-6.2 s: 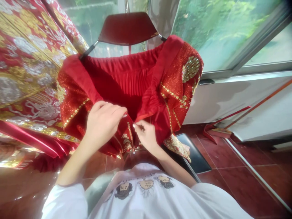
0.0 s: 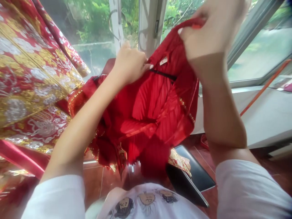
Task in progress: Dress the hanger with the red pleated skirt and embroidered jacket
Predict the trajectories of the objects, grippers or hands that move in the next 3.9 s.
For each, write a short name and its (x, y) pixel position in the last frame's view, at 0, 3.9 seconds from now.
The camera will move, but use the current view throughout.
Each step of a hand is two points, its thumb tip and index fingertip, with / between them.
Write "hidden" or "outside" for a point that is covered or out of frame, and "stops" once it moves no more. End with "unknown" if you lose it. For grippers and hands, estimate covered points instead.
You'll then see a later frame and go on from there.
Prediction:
red pleated skirt with gold embroidery: (144, 109) (132, 118)
brown-topped hanger with black arms: (121, 66) (138, 62)
left hand: (152, 63)/(144, 66) (141, 68)/(144, 61)
right hand: (183, 36)/(179, 39) (152, 88)/(144, 84)

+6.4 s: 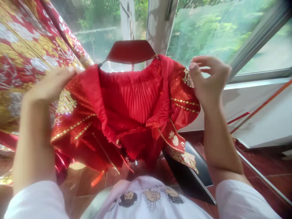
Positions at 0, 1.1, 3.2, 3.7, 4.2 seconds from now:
red pleated skirt with gold embroidery: (130, 113) (153, 104) (136, 113) (133, 114) (139, 108)
right hand: (189, 64)/(189, 61) outside/(234, 0) (169, 59)/(184, 68) (195, 87)/(187, 89) (130, 137)/(133, 139)

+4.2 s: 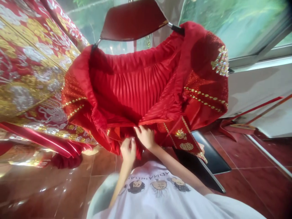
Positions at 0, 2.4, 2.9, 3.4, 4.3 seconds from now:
right hand: (135, 128)/(138, 129) (138, 119)/(137, 125) (134, 116)/(134, 126) (136, 140)/(141, 149) (135, 135)/(136, 138)

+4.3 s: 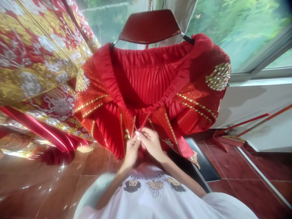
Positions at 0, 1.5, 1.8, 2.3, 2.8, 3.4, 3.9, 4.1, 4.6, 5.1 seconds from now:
right hand: (137, 133)/(137, 136) (142, 134)/(141, 139) (141, 135)/(139, 140) (143, 133)/(143, 140) (143, 133)/(142, 138) (187, 96)/(183, 97) (155, 97)/(152, 93) (155, 94)/(152, 95) (157, 88)/(162, 87) (190, 74)/(191, 70)

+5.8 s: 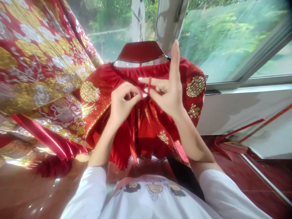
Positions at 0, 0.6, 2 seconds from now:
left hand: (145, 92)/(141, 97) (137, 99)/(138, 99) (126, 92)/(123, 96)
right hand: (148, 88)/(155, 60) (149, 97)/(143, 85) (168, 84)/(166, 83)

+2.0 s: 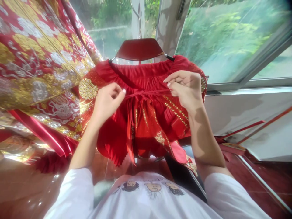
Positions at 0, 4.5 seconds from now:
left hand: (124, 90)/(121, 94) (71, 148)/(57, 139)
right hand: (166, 83)/(164, 82) (94, 119)/(81, 115)

